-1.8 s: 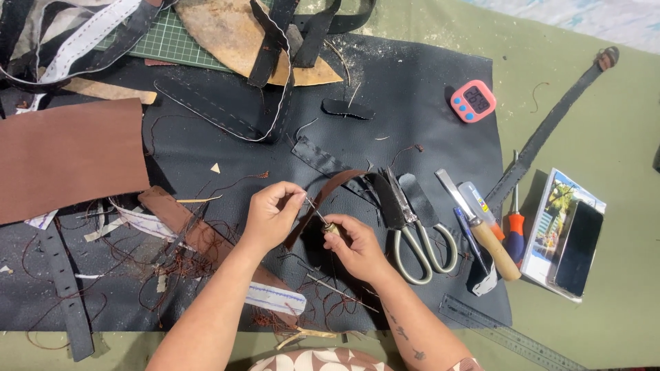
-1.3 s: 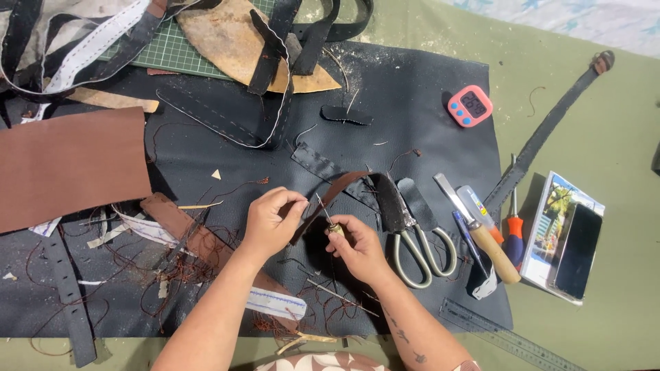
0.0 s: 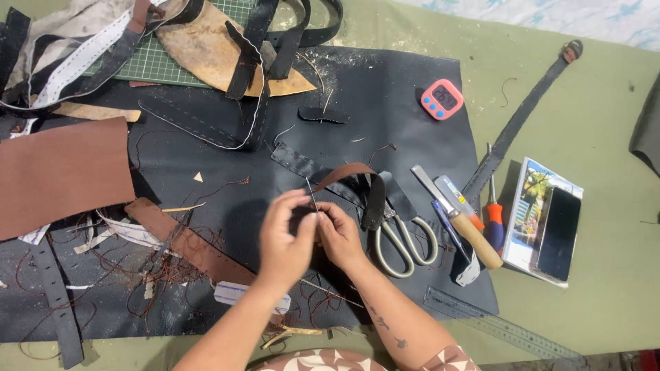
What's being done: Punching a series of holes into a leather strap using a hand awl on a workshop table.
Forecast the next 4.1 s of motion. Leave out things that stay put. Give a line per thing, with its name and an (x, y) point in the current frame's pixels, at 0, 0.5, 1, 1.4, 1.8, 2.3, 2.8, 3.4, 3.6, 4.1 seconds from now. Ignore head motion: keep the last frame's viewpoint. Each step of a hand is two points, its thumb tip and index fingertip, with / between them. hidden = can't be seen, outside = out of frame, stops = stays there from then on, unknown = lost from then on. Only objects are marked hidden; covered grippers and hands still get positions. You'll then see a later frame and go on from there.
wooden-handled awl: (318, 212) (318, 213) (316, 218) (312, 224) (313, 216) (310, 216) (317, 234) (315, 226) stops
brown leather strap with dark backing: (348, 170) (338, 167) (338, 172) (330, 172) (333, 172) (331, 173) (329, 171) (328, 172) (325, 169) (320, 165)
left hand: (305, 210)/(303, 198) (309, 202)/(305, 190) (302, 196)/(303, 202) (286, 190)/(292, 194) (291, 194)/(288, 191) (288, 193)/(292, 198) (286, 186)/(289, 195) (287, 185)/(291, 195) (287, 188)/(290, 196) (291, 192)/(292, 201)
right hand: (320, 214)/(311, 209) (320, 216)/(310, 210) (317, 222)/(308, 206) (314, 228)/(305, 210) (313, 228)/(308, 205) (314, 230)/(306, 209) (321, 227)/(303, 213) (321, 225)/(308, 217) (322, 228)/(308, 217) (324, 231)/(307, 213)

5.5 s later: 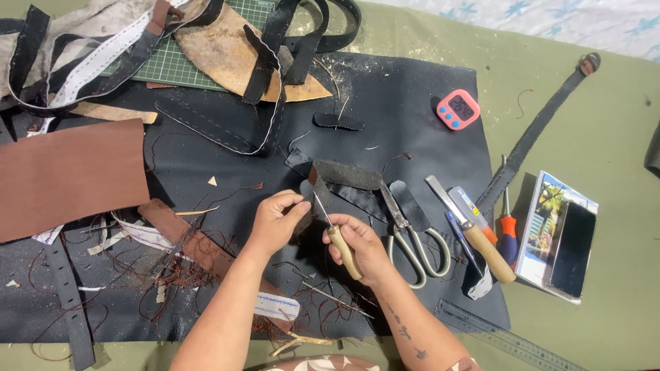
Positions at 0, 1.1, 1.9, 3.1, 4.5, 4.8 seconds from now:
wooden-handled awl: (335, 233) (330, 227) (330, 229) (330, 228) (358, 222) (354, 222)
left hand: (309, 202)/(311, 207) (305, 204)/(308, 203) (304, 203)/(307, 203) (304, 203)/(307, 203) (311, 207)/(313, 204) (322, 223)/(334, 219)
right hand: (343, 227)/(328, 219) (332, 229)/(326, 221) (334, 230)/(325, 222) (332, 231)/(327, 222) (340, 226)/(342, 209) (328, 233)/(337, 211)

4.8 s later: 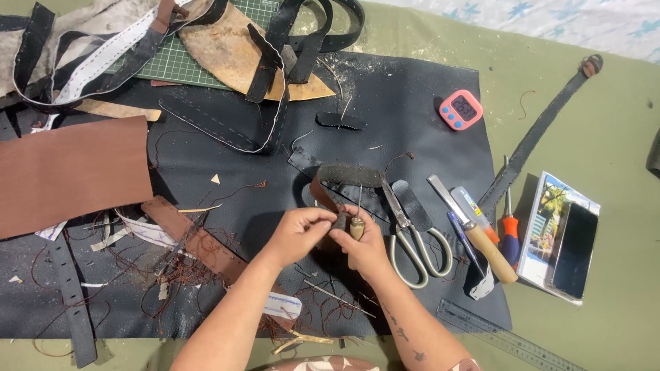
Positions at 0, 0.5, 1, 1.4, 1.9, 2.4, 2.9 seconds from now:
wooden-handled awl: (357, 222) (350, 229) (345, 224) (324, 232) stops
brown leather strap with dark backing: (322, 179) (321, 193) (306, 203) (302, 212) (303, 202) stops
left hand: (325, 222)/(337, 218) (332, 223)/(334, 219) (291, 202)/(298, 197) (285, 201)/(298, 202) (287, 198)/(298, 194) stops
right hand: (331, 232)/(340, 210) (335, 236)/(330, 228) (345, 229)/(342, 218) (324, 239)/(318, 221) stops

